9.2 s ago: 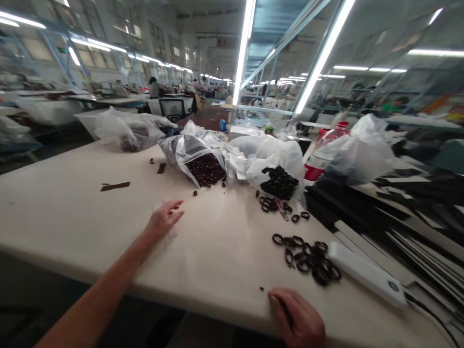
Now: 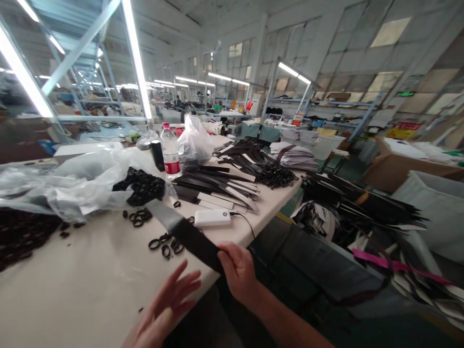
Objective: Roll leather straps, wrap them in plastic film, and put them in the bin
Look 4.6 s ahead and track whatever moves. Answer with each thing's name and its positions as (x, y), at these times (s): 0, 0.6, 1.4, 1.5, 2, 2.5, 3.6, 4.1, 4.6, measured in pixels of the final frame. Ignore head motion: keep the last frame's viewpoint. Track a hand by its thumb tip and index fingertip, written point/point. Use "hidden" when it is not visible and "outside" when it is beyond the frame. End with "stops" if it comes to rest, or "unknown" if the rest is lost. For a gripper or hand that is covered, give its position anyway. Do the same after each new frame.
black leather strap: (207, 251) (160, 324) (140, 327) (143, 328) (156, 326) (177, 307) (178, 296) (202, 270) (187, 264)
left hand: (157, 293)/(176, 262) outside (121, 328)/(121, 321) (125, 327)/(125, 320) (146, 332)/(154, 319) (168, 311)/(173, 305) (162, 295)/(166, 296) (168, 251)/(166, 253) (173, 264)/(165, 270)
right hand: (219, 252)/(213, 250) (224, 290)/(221, 294) (133, 347)/(138, 311) (135, 347)/(141, 313) (159, 323)/(161, 328) (171, 313)/(174, 314) (183, 297)/(186, 298) (202, 274)/(204, 274) (186, 269)/(188, 269)

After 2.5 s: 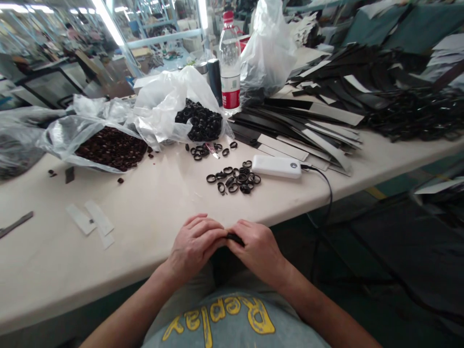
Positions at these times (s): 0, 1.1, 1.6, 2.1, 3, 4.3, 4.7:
black leather strap: (231, 237) (232, 229) (258, 216) (244, 206) hidden hidden (210, 246)
left hand: (224, 238)/(228, 235) (219, 224)/(222, 225) (224, 188)/(222, 189) (230, 203)/(222, 204) unknown
right hand: (225, 237)/(228, 239) (236, 230)/(239, 232) (257, 219)/(259, 220) (242, 210)/(244, 210) unknown

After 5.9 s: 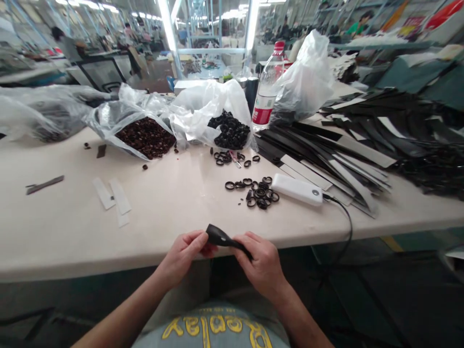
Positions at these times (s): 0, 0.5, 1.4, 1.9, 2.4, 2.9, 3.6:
black leather strap: (228, 242) (275, 212) (273, 212) (272, 215) (271, 214) (275, 210) (275, 211)
left hand: (208, 234)/(215, 242) (200, 219)/(197, 196) (223, 207)/(223, 199) (225, 169)/(221, 173) (211, 159)/(208, 162) (184, 176)/(185, 178) (199, 194)/(201, 197)
right hand: (235, 246)/(232, 242) (276, 216)/(273, 212) (274, 219)/(273, 213) (273, 220)/(273, 213) (273, 220)/(272, 214) (274, 217)/(274, 211) (273, 216)/(275, 211)

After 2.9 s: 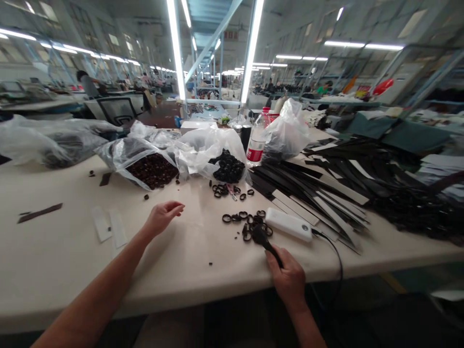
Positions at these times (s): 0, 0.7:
left hand: (184, 209)/(183, 210) (197, 227)/(198, 230)

